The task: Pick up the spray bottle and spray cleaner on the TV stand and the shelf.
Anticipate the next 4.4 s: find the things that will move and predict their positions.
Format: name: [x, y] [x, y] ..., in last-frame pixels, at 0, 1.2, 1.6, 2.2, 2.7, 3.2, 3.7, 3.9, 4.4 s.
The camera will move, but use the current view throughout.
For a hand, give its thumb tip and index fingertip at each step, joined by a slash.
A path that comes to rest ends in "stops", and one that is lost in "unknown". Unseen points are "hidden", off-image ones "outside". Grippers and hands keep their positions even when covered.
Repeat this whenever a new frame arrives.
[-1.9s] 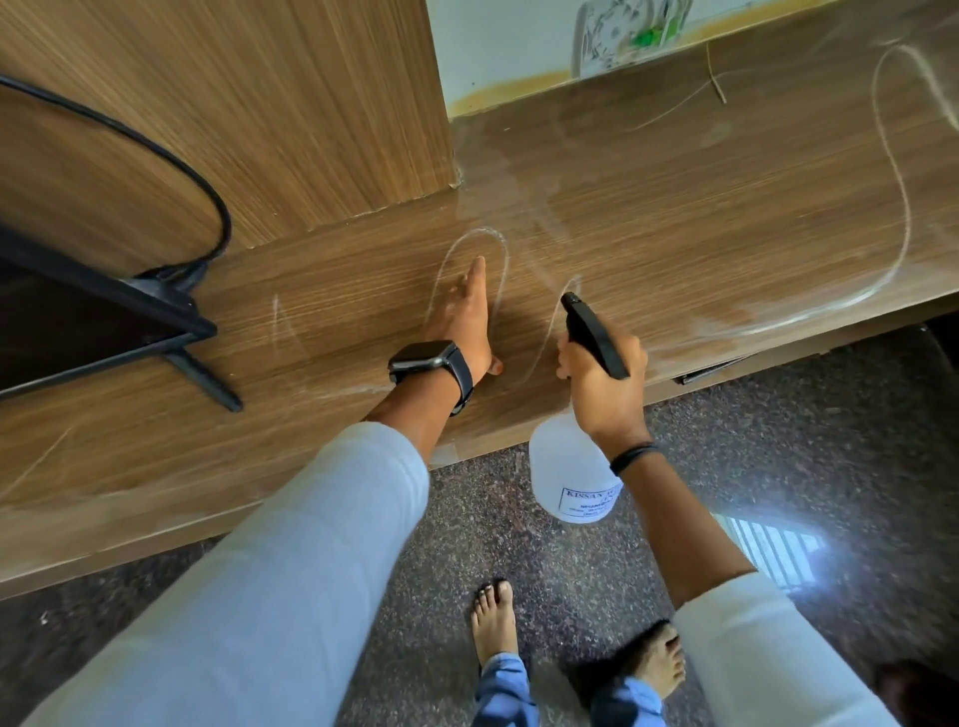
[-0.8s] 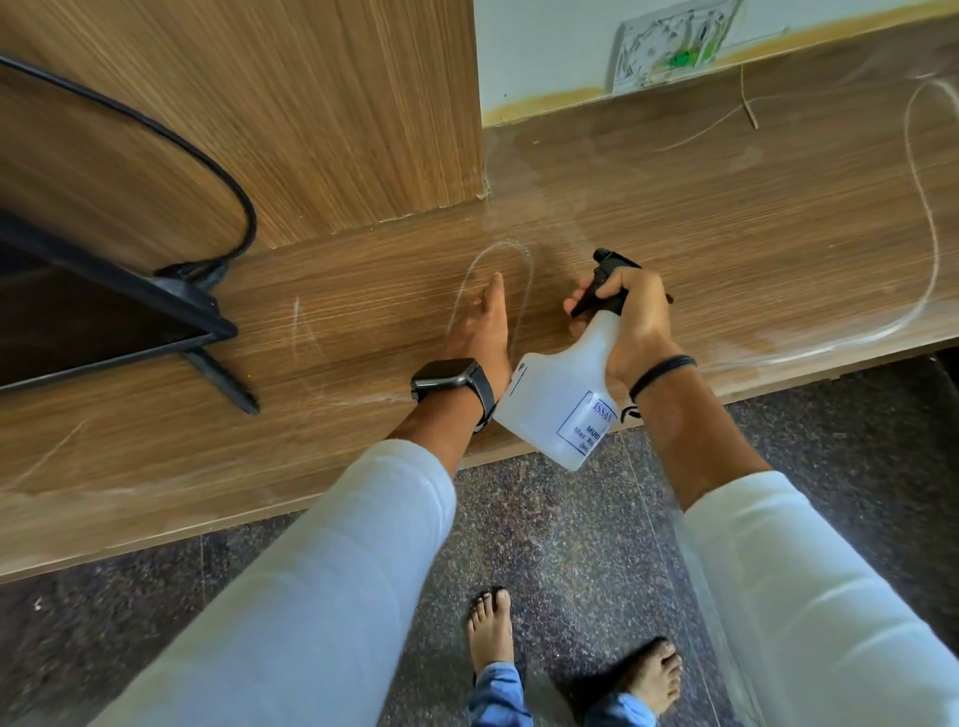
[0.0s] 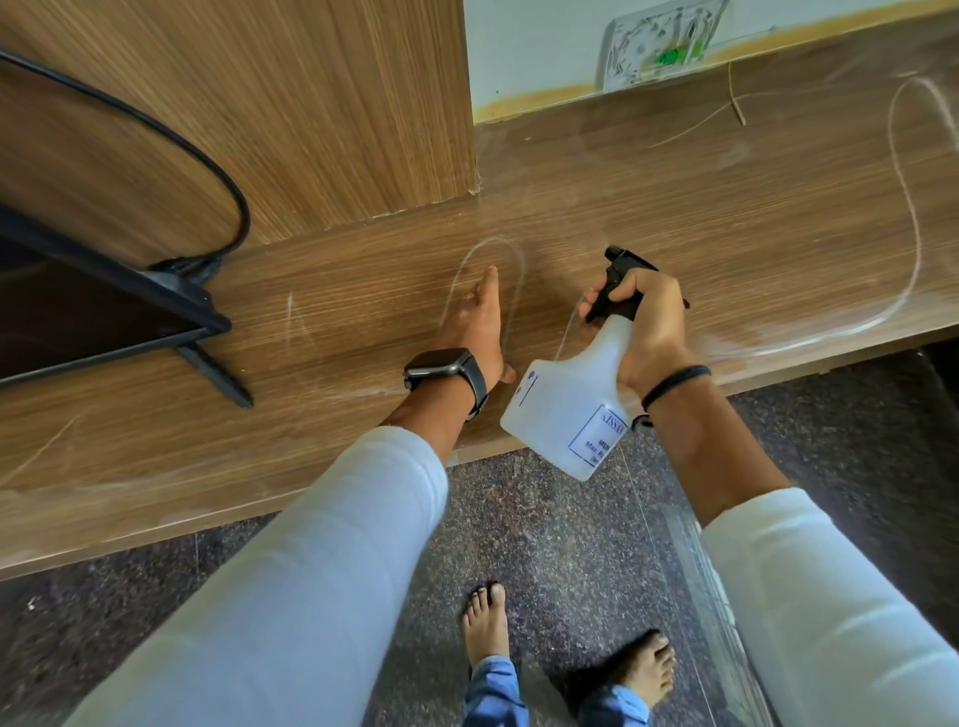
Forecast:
white spray bottle with black trigger: [577, 394] [692, 525] [762, 499] [871, 457] [825, 364] [813, 291] [817, 333] [857, 349] outside
left hand: [498, 369]/[486, 263] [663, 375]/[644, 302] [724, 356]/[704, 281] [814, 335]/[799, 247] [742, 256]/[724, 194] [704, 264]/[692, 178] [707, 265]/[692, 180] [733, 268]/[717, 179] [839, 291]/[803, 217]
right hand: [607, 300]/[598, 287] [737, 442]/[734, 426] [806, 415]/[802, 399] [931, 387]/[938, 373] [877, 280]/[870, 259] [854, 200]/[851, 177] [835, 238]/[830, 220] [875, 252]/[863, 234] [955, 328]/[938, 302]

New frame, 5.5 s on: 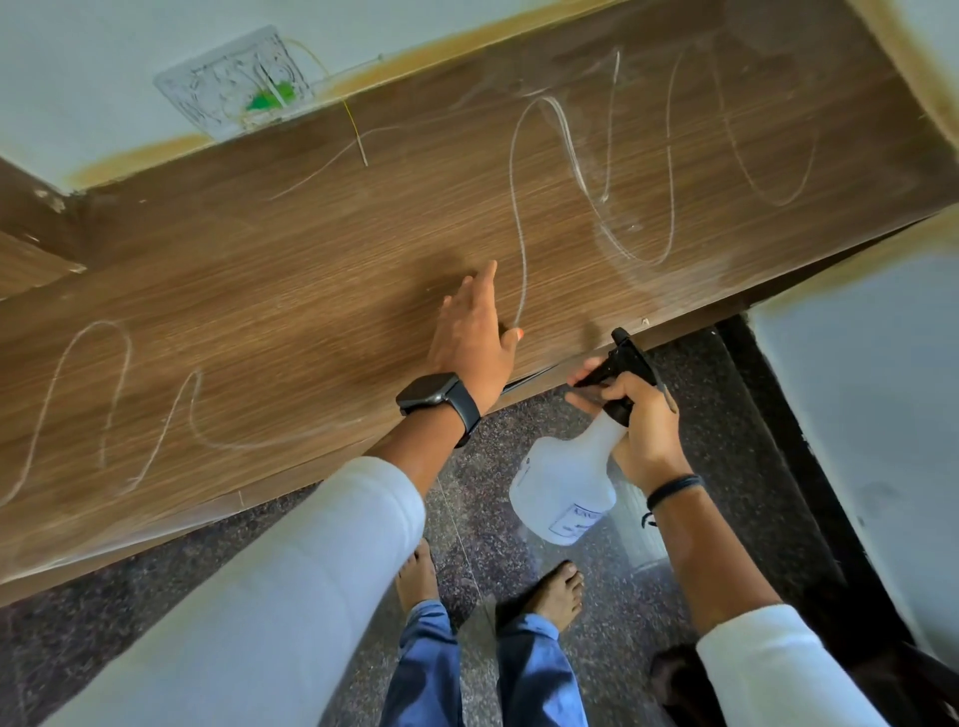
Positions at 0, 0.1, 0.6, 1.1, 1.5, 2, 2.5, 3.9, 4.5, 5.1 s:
white spray bottle with black trigger: [572, 469] [582, 461] [635, 450] [667, 430] [742, 400] [743, 378] [713, 375] [736, 405] [737, 389] [799, 368]
left hand: [515, 325]/[485, 254] [530, 323]/[503, 249] [592, 314]/[571, 237] [598, 312]/[567, 217] [596, 312]/[567, 219] [596, 312]/[566, 216] [600, 315]/[565, 214] [657, 315]/[628, 231] [664, 311]/[654, 236] [684, 301]/[682, 220]
right hand: [601, 391]/[585, 373] [605, 391]/[593, 367] [663, 380]/[648, 356] [685, 352]/[671, 331] [677, 356]/[678, 344] [680, 339]/[675, 323] [683, 309]/[676, 301] [721, 347]/[704, 323] [712, 360]/[708, 337] [724, 344]/[726, 323]

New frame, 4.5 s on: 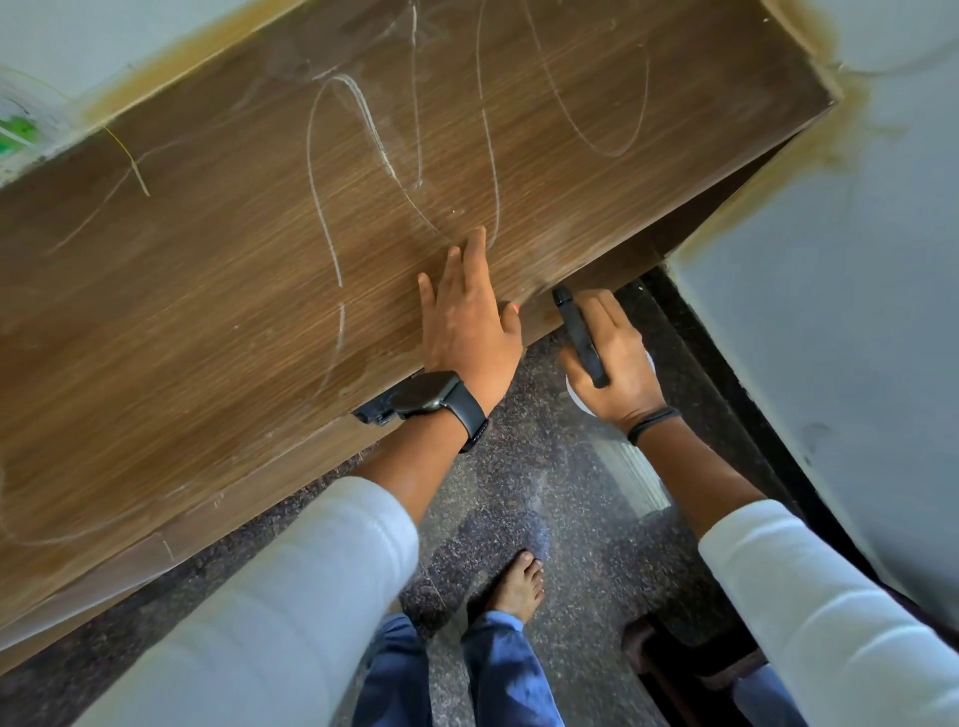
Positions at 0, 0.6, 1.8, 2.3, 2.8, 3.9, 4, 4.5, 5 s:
white spray bottle with black trigger: [599, 375] [659, 341] [771, 239] [650, 138] [480, 229] hidden hidden hidden hidden
left hand: [504, 302]/[470, 222] [523, 288]/[496, 198] [578, 145]/[563, 50] [433, 120]/[387, 34] [323, 213]/[263, 143] unknown
right hand: [564, 348]/[566, 320] [575, 328]/[581, 301] [739, 107]/[741, 136] outside/[553, 5] [419, 117]/[398, 109] unknown

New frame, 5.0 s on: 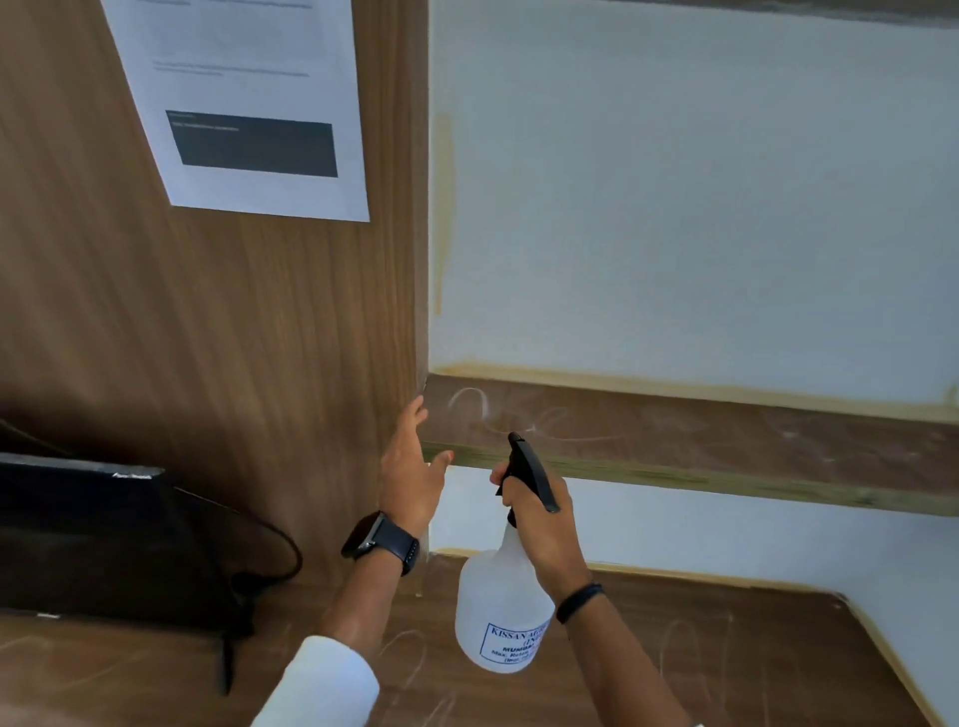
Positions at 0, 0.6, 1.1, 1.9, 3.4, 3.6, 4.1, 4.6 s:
white spray bottle with black trigger: [505, 586] [472, 569] [483, 572] [570, 579] [710, 598] [722, 601] [793, 608] [856, 607]
left hand: [450, 451]/[421, 397] [427, 451]/[427, 418] [451, 453]/[439, 409] [558, 446]/[529, 400] [673, 453]/[638, 422] [679, 455]/[636, 422] [767, 470]/[718, 422] [801, 492]/[759, 442]
right hand: [503, 481]/[498, 485] [467, 474]/[459, 473] [484, 483]/[474, 474] [577, 500]/[565, 488] [724, 520]/[711, 503] [732, 527]/[717, 504] [808, 532]/[795, 513] [870, 526]/[856, 512]

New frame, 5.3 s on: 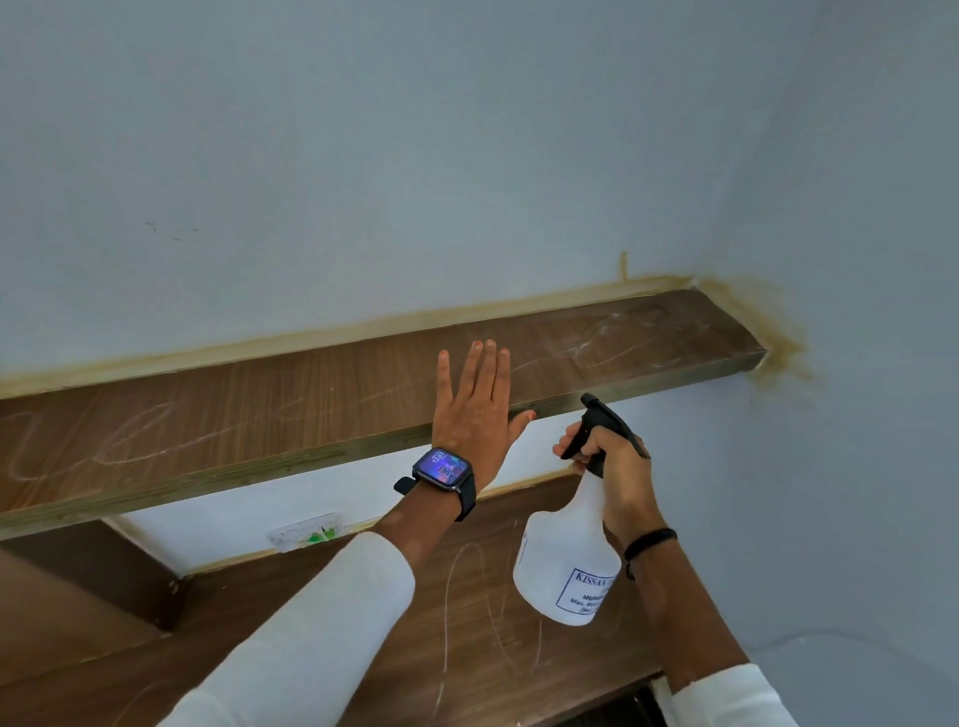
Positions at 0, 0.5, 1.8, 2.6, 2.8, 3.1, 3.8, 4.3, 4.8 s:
white spray bottle with black trigger: [571, 543] [608, 516] [699, 458] [607, 524] [577, 530] [478, 540] hidden hidden hidden
left hand: [524, 411]/[490, 357] [590, 388]/[557, 332] [573, 403]/[583, 361] [546, 394]/[583, 349] [510, 396]/[561, 322] [417, 301]/[454, 208] unknown
right hand: [583, 451]/[567, 437] [626, 427]/[613, 417] [728, 391]/[718, 376] [624, 438]/[609, 420] [598, 426]/[583, 407] [492, 377]/[465, 362] unknown

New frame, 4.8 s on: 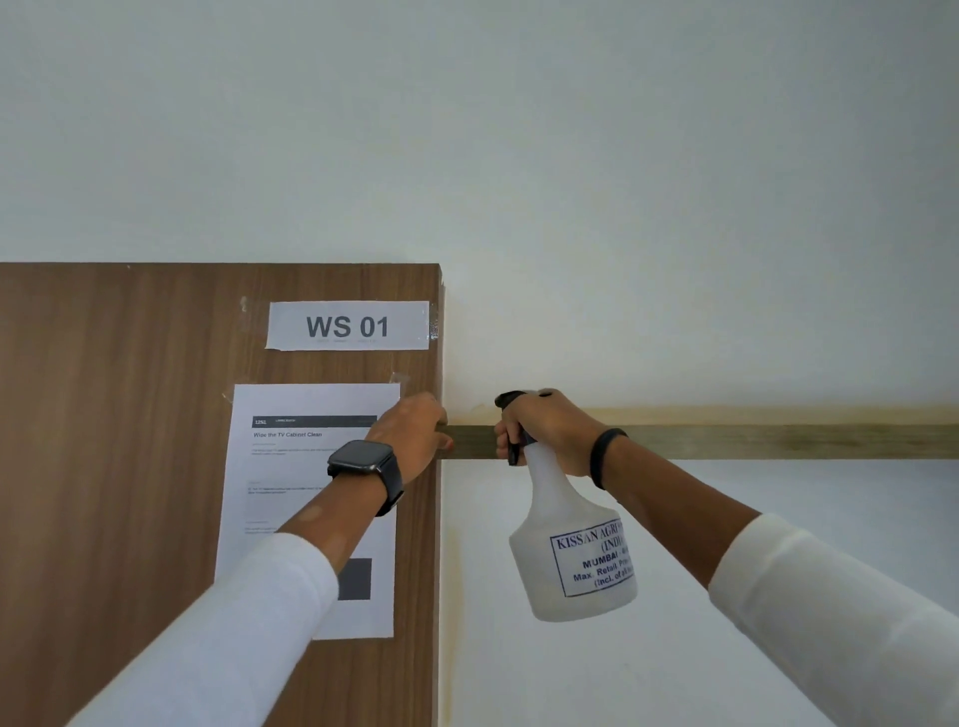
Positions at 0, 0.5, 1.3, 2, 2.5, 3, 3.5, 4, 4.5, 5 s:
white spray bottle with black trigger: [566, 534] [573, 519] [560, 511] [643, 517] [704, 513] [753, 515] [818, 520] [890, 525] [916, 533] outside
left hand: [452, 433]/[443, 426] [453, 438]/[440, 405] [452, 438]/[434, 402] [515, 428]/[495, 390] [549, 424]/[526, 390] [596, 424]/[570, 390] [658, 421]/[631, 389] [702, 422]/[675, 390] [703, 426]/[698, 378] [763, 422]/[743, 383]
right hand: [520, 439]/[511, 422] [497, 425]/[486, 431] [506, 422]/[494, 423] [576, 431]/[559, 433] [629, 422]/[611, 420] [679, 423]/[664, 419] [737, 428]/[728, 426] [797, 434]/[783, 438] [824, 444]/[799, 450] [853, 441]/[832, 450]

